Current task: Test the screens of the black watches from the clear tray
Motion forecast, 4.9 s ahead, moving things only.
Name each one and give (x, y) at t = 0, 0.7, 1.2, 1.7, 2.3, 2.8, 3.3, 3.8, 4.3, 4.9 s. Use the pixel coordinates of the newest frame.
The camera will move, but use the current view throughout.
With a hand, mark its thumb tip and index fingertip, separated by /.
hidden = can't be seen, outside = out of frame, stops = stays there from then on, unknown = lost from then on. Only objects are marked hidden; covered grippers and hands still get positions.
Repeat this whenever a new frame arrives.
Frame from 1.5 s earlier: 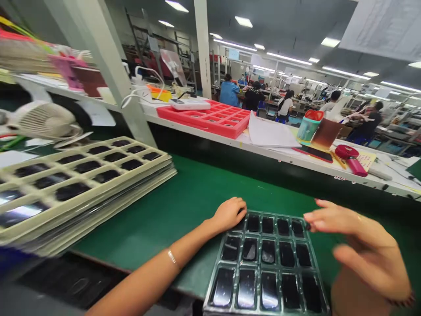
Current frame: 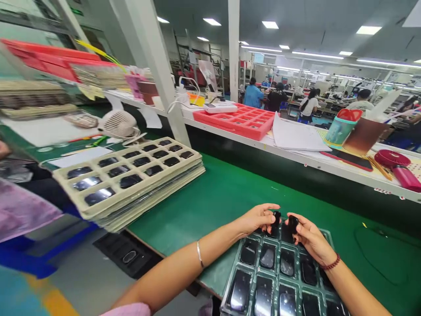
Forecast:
left hand: (278, 219)/(280, 208) (277, 223)/(280, 214) (280, 221)/(280, 219) (279, 221)/(280, 219) (278, 222)/(280, 216) (274, 225)/(279, 214) (278, 219)/(281, 213) (276, 226)/(280, 211) (277, 224)/(281, 219) (277, 224)/(281, 219)
right hand: (296, 225)/(289, 215) (292, 227)/(287, 216) (292, 224)/(287, 220) (292, 224)/(287, 221) (290, 229)/(287, 221) (290, 232)/(285, 220) (293, 225)/(286, 217) (290, 230)/(287, 216) (291, 227)/(285, 221) (291, 227)/(285, 222)

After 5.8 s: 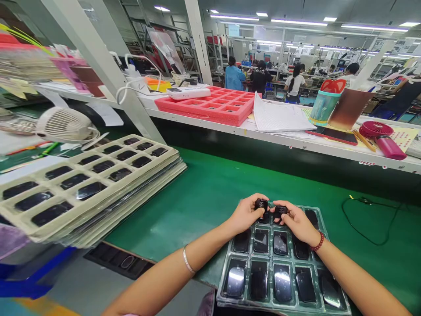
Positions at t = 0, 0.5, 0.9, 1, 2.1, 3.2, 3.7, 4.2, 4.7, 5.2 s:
right hand: (280, 216)/(273, 204) (279, 219)/(273, 205) (280, 217)/(274, 203) (280, 216)/(274, 203) (281, 213)/(276, 202) (282, 213)/(276, 204) (283, 211)/(278, 211) (281, 215)/(278, 212) (280, 217)/(277, 204) (280, 216)/(276, 210)

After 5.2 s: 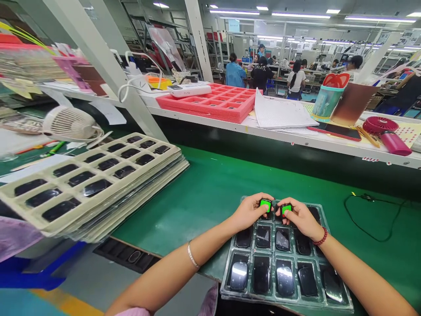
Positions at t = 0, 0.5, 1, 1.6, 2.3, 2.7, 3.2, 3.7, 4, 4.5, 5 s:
black smartwatch: (265, 205) (266, 203) (265, 203) (264, 203) (264, 200) (259, 189) (258, 188) (267, 198) (269, 203) stops
black smartwatch: (286, 209) (285, 205) (286, 208) (282, 207) (283, 205) (291, 194) (295, 193) (289, 200) (286, 208) (289, 204) (287, 207)
left hand: (271, 208)/(274, 200) (271, 212)/(274, 197) (270, 212)/(273, 196) (269, 209)/(272, 197) (268, 211)/(271, 192) (261, 193)/(265, 184) (252, 182)/(268, 191) (270, 210)/(272, 191) (271, 211)/(276, 194) (271, 210)/(276, 195) (270, 214)/(276, 198)
right hand: (283, 212)/(279, 206) (283, 212)/(279, 199) (283, 216)/(278, 203) (283, 214)/(277, 200) (281, 216)/(278, 195) (294, 200)/(288, 189) (301, 191)/(286, 197) (286, 209)/(284, 194) (281, 215)/(278, 203) (283, 210)/(281, 200) (282, 211)/(279, 202)

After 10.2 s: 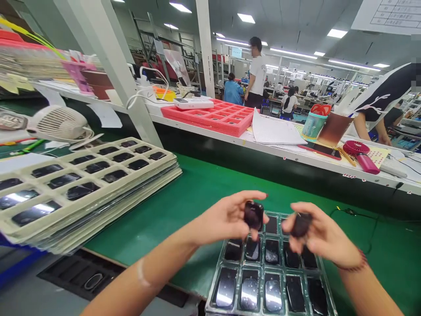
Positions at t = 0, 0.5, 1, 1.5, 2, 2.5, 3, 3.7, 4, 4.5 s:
black smartwatch: (254, 215) (258, 215) (258, 213) (260, 215) (262, 219) (261, 218) (259, 214) stops
black smartwatch: (301, 225) (274, 216) stops
left hand: (248, 238)/(261, 204) (262, 220)/(265, 212) (261, 220)/(265, 209) (264, 220)/(267, 205) (264, 226)/(269, 210) (265, 222)/(267, 209) (261, 223)/(265, 211) (263, 213)/(264, 201) (264, 216)/(266, 205) (264, 216)/(266, 207)
right hand: (306, 248)/(290, 212) (272, 218)/(268, 209) (273, 220)/(268, 208) (275, 217)/(270, 209) (273, 220)/(268, 210) (271, 221)/(267, 212) (273, 220)/(268, 208) (276, 215)/(271, 206) (274, 217)/(268, 210) (274, 218)/(267, 210)

